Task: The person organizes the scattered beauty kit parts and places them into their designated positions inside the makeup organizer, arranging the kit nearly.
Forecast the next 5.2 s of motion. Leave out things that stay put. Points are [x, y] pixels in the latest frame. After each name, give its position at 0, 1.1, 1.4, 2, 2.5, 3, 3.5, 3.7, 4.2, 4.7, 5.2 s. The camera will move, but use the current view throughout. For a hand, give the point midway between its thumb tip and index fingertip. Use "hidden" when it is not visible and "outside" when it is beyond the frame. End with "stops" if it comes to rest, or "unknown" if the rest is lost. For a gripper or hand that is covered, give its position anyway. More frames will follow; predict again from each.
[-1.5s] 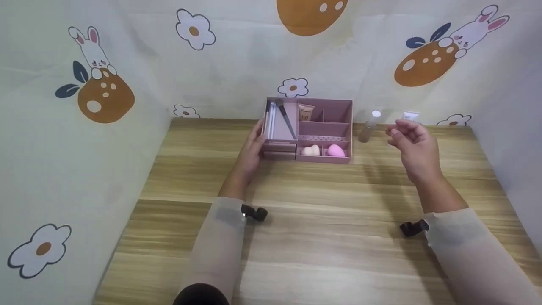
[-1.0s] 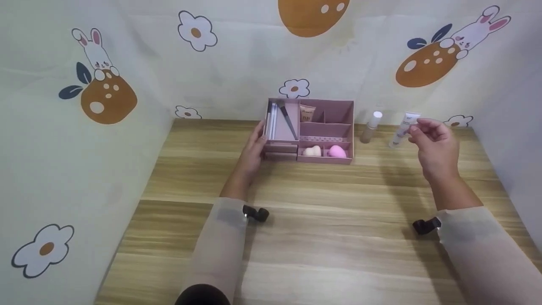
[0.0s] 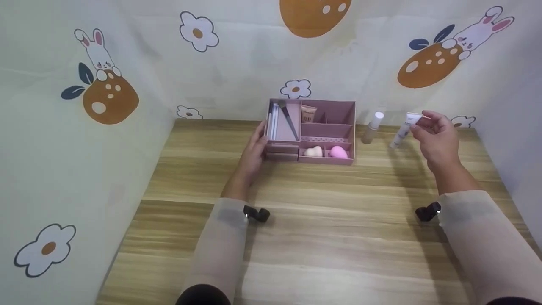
white cosmetic tube: [405, 130] [403, 129] [395, 130] [369, 121] [345, 107] [330, 103] [324, 111] stops
right hand: [412, 122] [410, 118] [400, 117] [375, 107] [352, 94] [336, 91] [324, 104] [324, 107] [329, 107] [348, 111] [367, 117]

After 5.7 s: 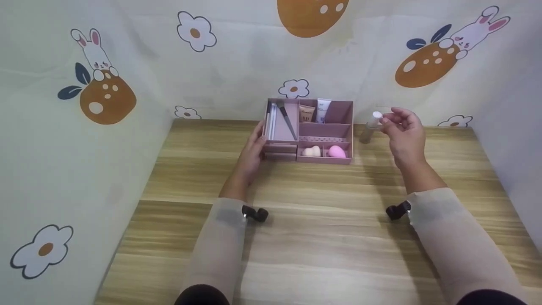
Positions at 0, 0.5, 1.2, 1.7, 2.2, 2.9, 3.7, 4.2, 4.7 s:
beige foundation bottle with white cap: [371, 126] [371, 126] [370, 126] [372, 123] [362, 114] [348, 106] [333, 112] stops
right hand: [382, 117] [380, 119] [369, 121] [371, 117] [363, 106] [349, 98] [333, 107] [331, 114] [332, 114]

